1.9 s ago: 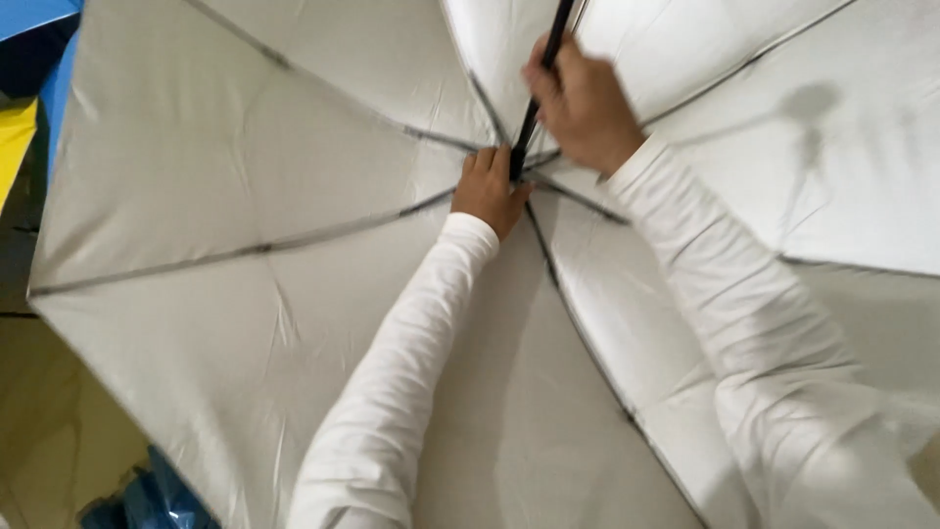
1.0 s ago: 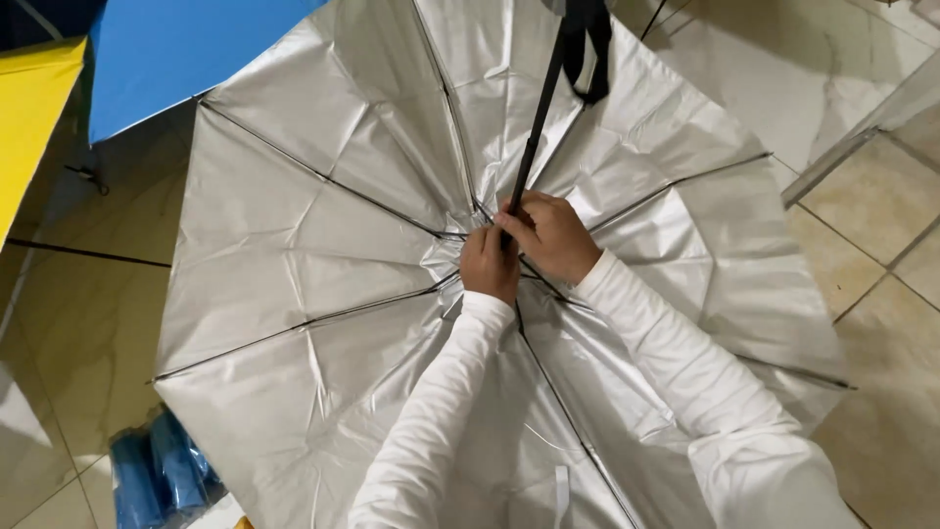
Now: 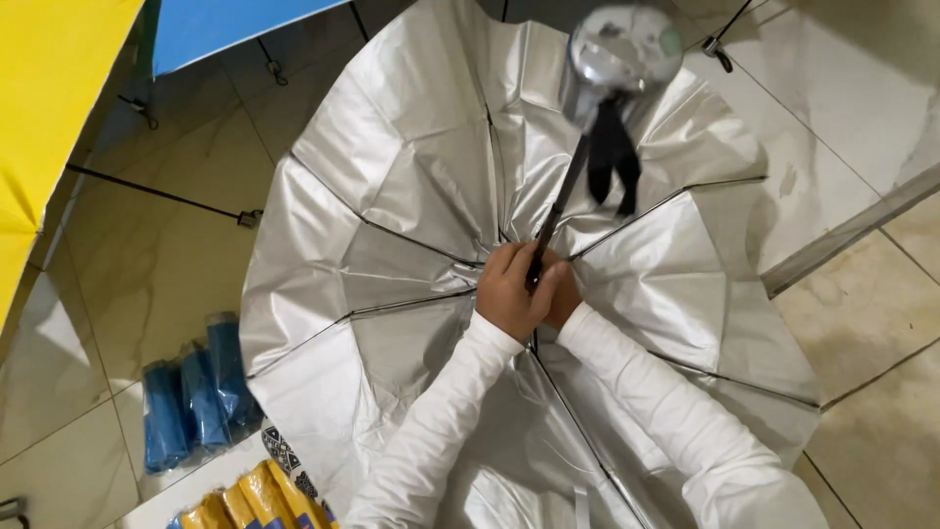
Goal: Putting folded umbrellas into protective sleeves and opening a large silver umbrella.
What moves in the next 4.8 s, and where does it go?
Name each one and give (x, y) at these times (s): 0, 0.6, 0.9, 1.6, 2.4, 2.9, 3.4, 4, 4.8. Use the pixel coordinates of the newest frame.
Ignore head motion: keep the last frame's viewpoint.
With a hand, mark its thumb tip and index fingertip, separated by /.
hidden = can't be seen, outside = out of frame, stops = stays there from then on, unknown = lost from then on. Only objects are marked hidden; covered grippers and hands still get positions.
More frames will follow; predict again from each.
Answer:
silver-lined folding umbrella: (529, 287) (520, 287) (521, 282) (514, 292) (509, 302) (499, 308) (505, 304) (509, 292) (509, 290)
left hand: (562, 265)/(539, 244) (533, 246)/(522, 232) (534, 244)/(522, 230) (510, 250)/(507, 242) (521, 261)/(513, 250) (485, 381)/(473, 359) (518, 334)/(514, 320) (524, 319)/(510, 301) (517, 311)/(490, 263)
right hand: (506, 274)/(508, 245) (486, 282)/(490, 257) (488, 284)/(492, 262) (489, 294)/(493, 264) (506, 277)/(503, 282) (494, 279)/(513, 286) (503, 281)/(498, 282) (513, 287)/(503, 272) (515, 279)/(506, 266)

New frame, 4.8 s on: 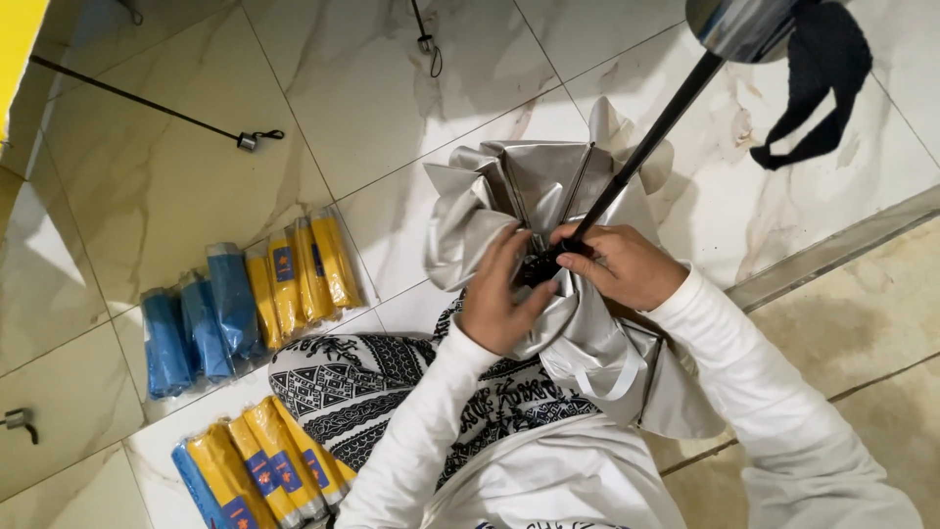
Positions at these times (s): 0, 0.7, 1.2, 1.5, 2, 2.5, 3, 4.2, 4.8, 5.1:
silver-lined folding umbrella: (549, 264) (558, 247) (562, 239) (562, 239) (560, 238) (561, 239) (561, 243) (546, 266) (554, 252) (552, 253)
left hand: (555, 288)/(531, 232) (545, 339)/(565, 256) (573, 358)/(548, 341) (544, 341)/(531, 340) (517, 341)/(519, 341) (531, 337)/(512, 326) (548, 348)/(537, 336) (514, 257)/(496, 223) (544, 284)/(538, 237) (557, 298)/(556, 268)
right hand: (559, 253)/(547, 236) (561, 236)/(555, 222) (563, 222)/(557, 215) (558, 225)/(553, 218) (560, 217)/(556, 210) (561, 229)/(558, 216) (568, 240)/(564, 227) (563, 277)/(554, 254) (555, 261)/(555, 229) (553, 254)/(549, 237)

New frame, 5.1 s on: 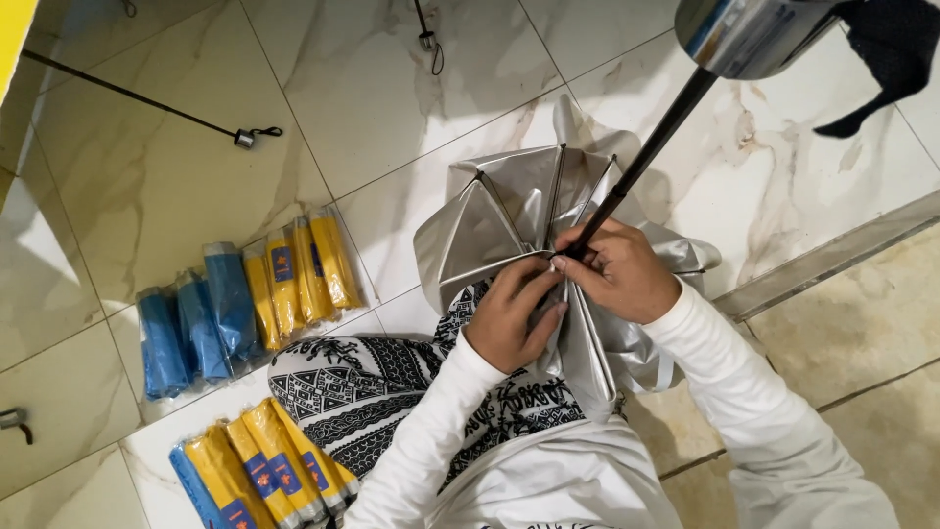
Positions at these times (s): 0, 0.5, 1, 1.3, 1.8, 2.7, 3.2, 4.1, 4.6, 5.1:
silver-lined folding umbrella: (558, 259) (560, 248) (556, 241) (556, 235) (562, 229) (560, 230) (566, 228) (561, 226) stops
left hand: (563, 305)/(562, 274) (539, 301)/(522, 300) (549, 338)/(531, 340) (515, 325)/(517, 337) (515, 322)/(489, 284) (493, 300)/(474, 278) (453, 306)/(456, 304) (486, 306)/(490, 305) (460, 323)/(455, 322) (514, 309)/(507, 295)
right hand: (560, 259)/(556, 242) (562, 243)/(560, 230) (555, 235)/(552, 227) (555, 228)/(557, 223) (566, 222)/(567, 213) (564, 220)/(567, 215) (574, 218)/(578, 211) (565, 218)/(569, 210) (554, 228)/(557, 220) (557, 225)/(561, 217)

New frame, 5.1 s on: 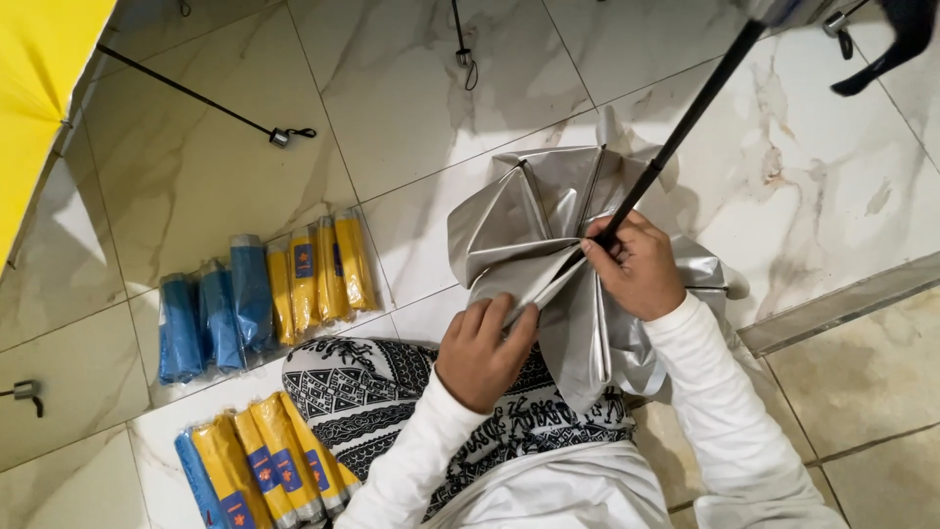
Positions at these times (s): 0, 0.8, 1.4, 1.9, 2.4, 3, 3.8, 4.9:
silver-lined folding umbrella: (586, 247) (582, 253) (583, 269) (581, 275) (578, 272) (580, 269) (592, 263) (594, 260)
left hand: (536, 322)/(531, 307) (546, 360)/(537, 338) (612, 354)/(570, 286) (657, 355)/(582, 279) (548, 370)/(519, 331) (571, 324)/(566, 268) (565, 368)/(582, 333) (570, 256)/(554, 234)
right hand: (585, 242)/(590, 234) (583, 247)/(585, 239) (586, 273)/(583, 250) (585, 272)/(593, 253) (600, 273)/(604, 253) (592, 272)/(589, 252) (593, 258)/(596, 247) (592, 262)/(591, 251)

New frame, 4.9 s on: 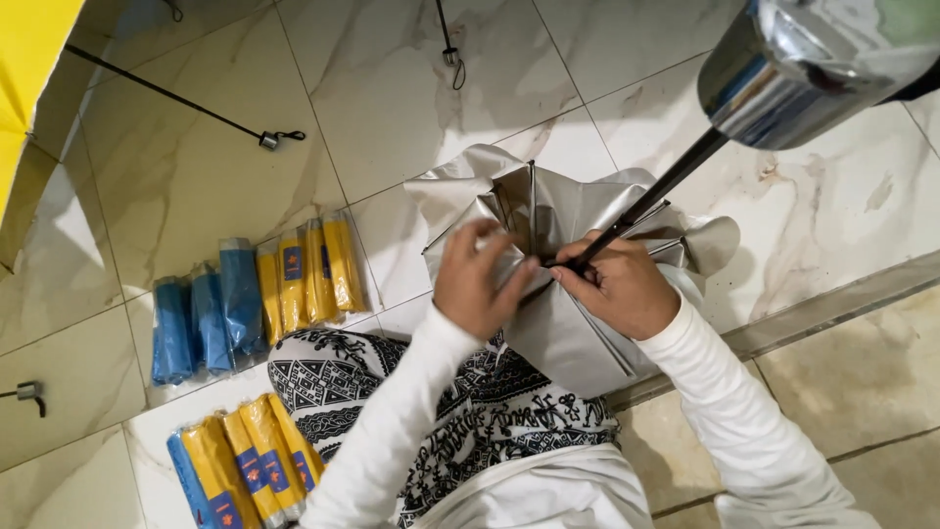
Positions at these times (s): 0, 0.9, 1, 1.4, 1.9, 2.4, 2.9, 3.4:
left hand: (536, 262)/(520, 240) (513, 325)/(543, 257) (519, 334)/(544, 262) (559, 350)/(534, 306) (491, 303)/(488, 283) (493, 318)/(485, 305) (481, 340)/(477, 346) (497, 313)/(494, 266)
right hand: (558, 268)/(557, 257) (557, 256)/(555, 235) (551, 260)/(545, 239) (553, 256)/(549, 250) (552, 254)/(552, 246) (543, 255)/(541, 249) (555, 247)/(554, 238) (549, 253)/(549, 246)

